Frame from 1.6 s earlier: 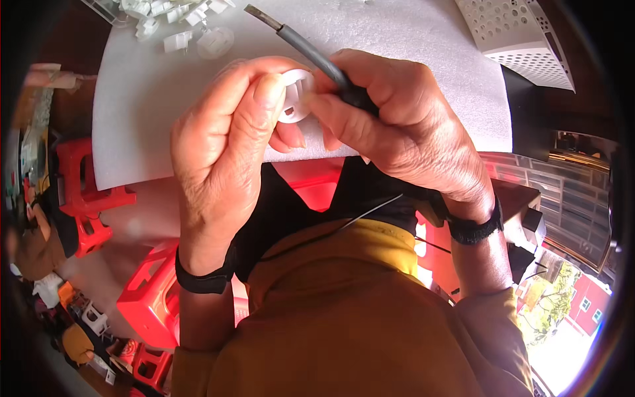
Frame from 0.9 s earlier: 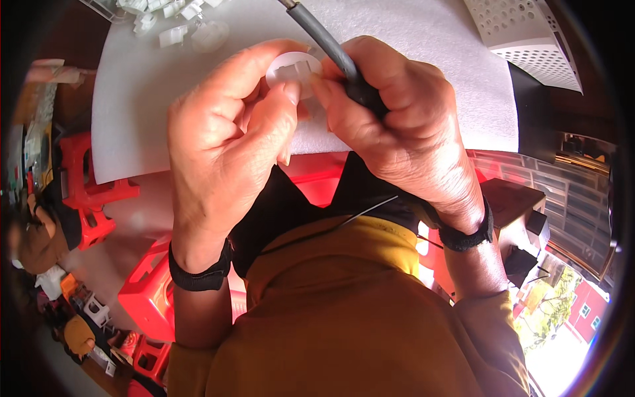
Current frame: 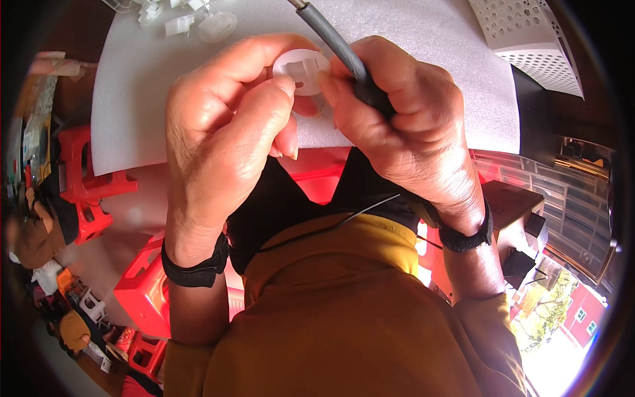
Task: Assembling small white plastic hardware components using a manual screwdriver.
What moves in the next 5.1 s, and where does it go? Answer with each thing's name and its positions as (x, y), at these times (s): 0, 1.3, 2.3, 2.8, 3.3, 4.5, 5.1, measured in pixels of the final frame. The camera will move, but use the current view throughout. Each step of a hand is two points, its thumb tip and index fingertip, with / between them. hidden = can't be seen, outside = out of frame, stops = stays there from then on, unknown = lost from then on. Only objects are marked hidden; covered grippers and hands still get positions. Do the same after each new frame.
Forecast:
gray and black screwdriver: (347, 58) (369, 46) (340, 51) (414, 52) (377, 129) (360, 114) (345, 115)
round white plastic part: (301, 71) (307, 66) (310, 75) (289, 64) (287, 65) (286, 70) (279, 75)
left hand: (285, 71)/(312, 58) (277, 55)/(308, 47) (291, 62)/(307, 56) (254, 45)/(290, 44) (259, 49)/(296, 35) (261, 51)/(290, 46) (261, 54)/(285, 52)
right hand: (328, 92)/(334, 76) (332, 77)/(335, 77) (321, 86)/(328, 91) (400, 93)/(394, 82) (381, 153)/(374, 129) (390, 146)/(377, 110) (383, 155)/(360, 113)

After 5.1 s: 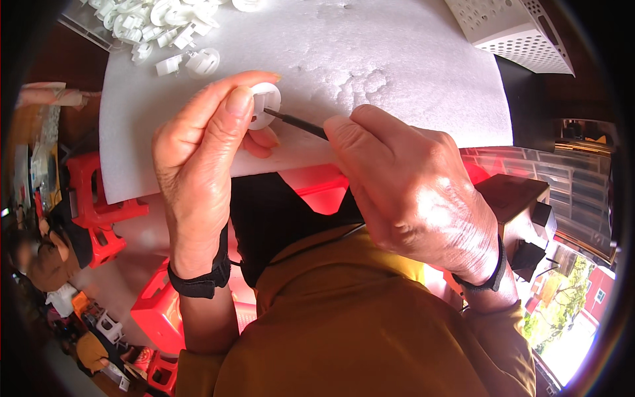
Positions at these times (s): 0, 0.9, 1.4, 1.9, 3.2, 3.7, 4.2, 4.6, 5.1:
gray and black screwdriver: (325, 134) (345, 162) (335, 146) (323, 128) (308, 134) (298, 148) (325, 152) (294, 138) (326, 116)
round white plastic part: (261, 105) (262, 98) (261, 97) (258, 98) (276, 106) (274, 106) (253, 96) (250, 94) (217, 113)
left hand: (239, 90)/(265, 82) (233, 84)/(261, 68) (236, 94)/(261, 65) (230, 95)/(256, 67) (260, 94)/(273, 81) (260, 101)/(275, 82) (213, 95)/(248, 56) (213, 94)/(241, 61) (162, 113)/(206, 55)
right hand: (367, 167)/(338, 131) (366, 187)/(350, 153) (373, 170)/(351, 133) (370, 167)/(362, 138) (339, 179)/(344, 158) (336, 201)/(323, 156) (373, 192)/(346, 151) (340, 178)/(316, 134) (289, 162)/(313, 142)

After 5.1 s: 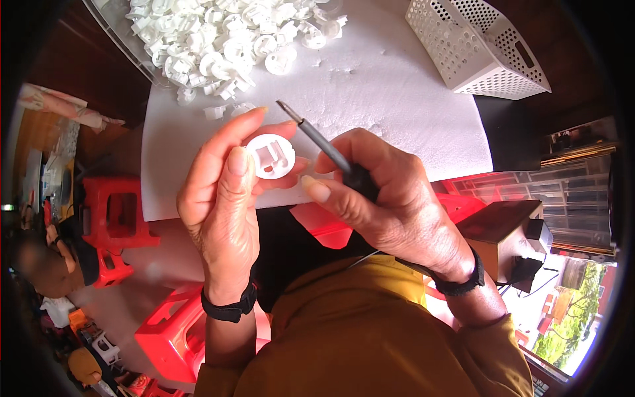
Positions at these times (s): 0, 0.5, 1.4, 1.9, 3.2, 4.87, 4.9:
gray and black screwdriver: (339, 161) (362, 149) (285, 42) (314, 33) (345, 189) (332, 168) (332, 167)
round white plastic part: (270, 156) (336, 171) hidden hidden hidden hidden hidden
round white plastic part: (281, 61) (281, 61) (279, 63) (294, 65) (287, 214) (298, 180) (298, 180)
left hand: (235, 151)/(259, 113) (311, 168)/(322, 129) (273, 187)/(293, 169) (184, 172)/(206, 141) (247, 194)/(294, 172) (283, 140)/(296, 154) (283, 139)/(295, 152)
right hand: (315, 191)/(331, 179) (352, 173)/(364, 168) (284, 58)/(303, 55) (297, 58)/(321, 57) (312, 223)/(316, 227) (317, 189)/(322, 177) (318, 189)/(322, 178)

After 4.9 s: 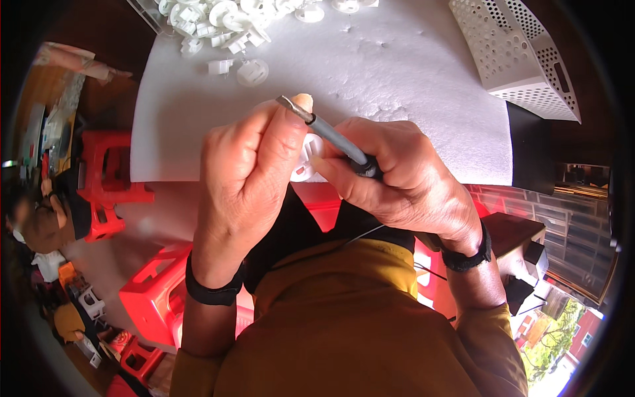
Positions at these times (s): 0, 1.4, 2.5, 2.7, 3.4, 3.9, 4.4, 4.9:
gray and black screwdriver: (347, 148) (354, 123) (343, 136) (342, 135) (366, 98) (343, 102) (353, 95) (353, 89)
round white plastic part: (306, 158) (314, 120) (300, 130) (297, 127) (315, 123) (314, 124) (315, 119) (309, 115)
left hand: (295, 106)/(307, 123) (308, 137)/(314, 97) (304, 124)/(319, 118) (305, 128)/(320, 119) (298, 122)/(317, 106) (302, 112)/(316, 101) (292, 116)/(313, 95) (283, 111)/(306, 94)
right hand: (327, 171)/(334, 158) (336, 134)/(343, 127) (331, 145)/(333, 136) (332, 146)/(334, 135) (332, 137)/(340, 128) (322, 140)/(333, 129) (325, 134)/(333, 127) (328, 124)/(330, 118)

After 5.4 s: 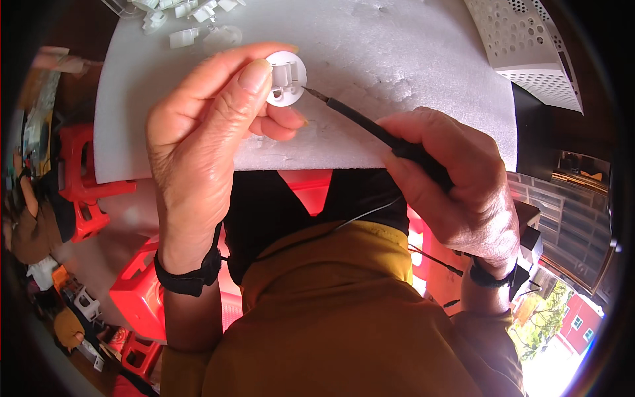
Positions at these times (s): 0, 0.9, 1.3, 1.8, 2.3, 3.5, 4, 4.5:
gray and black screwdriver: (382, 135) (373, 138) (368, 141) (358, 137) (364, 139) (365, 149) (346, 129) (389, 136)
round white plastic part: (284, 78) (289, 82) (288, 80) (285, 85) (287, 85) (279, 82) (293, 87) (287, 90)
left hand: (251, 65)/(281, 52) (259, 70)/(286, 56) (258, 69)/(285, 55) (259, 71)/(285, 61) (259, 73)/(286, 58) (242, 83)/(268, 51) (273, 83)/(289, 55) (266, 85)/(280, 57)
right hand: (399, 161)/(388, 131) (385, 160)/(371, 134) (379, 161)/(364, 131) (372, 160)/(359, 133) (366, 159)/(355, 141) (371, 168)/(364, 142) (376, 163)/(366, 129) (380, 169)/(397, 143)

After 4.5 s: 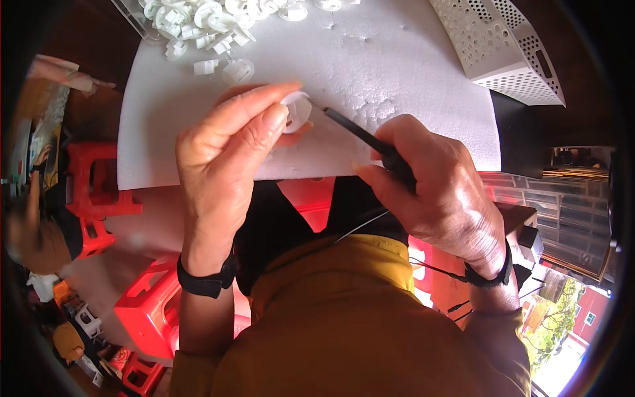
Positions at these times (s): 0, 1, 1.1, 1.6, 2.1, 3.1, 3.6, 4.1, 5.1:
gray and black screwdriver: (377, 145) (561, 30) outside (211, 57) outside outside outside (300, 44) (362, 74)
round white plastic part: (238, 70) (238, 70) (238, 70) (238, 70) (238, 70) (238, 70) (238, 70) (279, 55) (304, 117)
left hand: (279, 107)/(288, 85) (255, 111)/(276, 99) (254, 113)/(277, 104) (279, 128)/(284, 136) (284, 128)/(290, 135) (295, 122)/(290, 86) (296, 116)/(288, 87) (281, 112)/(279, 92) (277, 103)/(308, 98)
right hand: (372, 173)/(384, 150) (539, 9)/(539, 24) outside (220, 67)/(211, 50) outside outside (378, 6)/(393, 2) (310, 58)/(330, 61) (331, 119)/(334, 116)

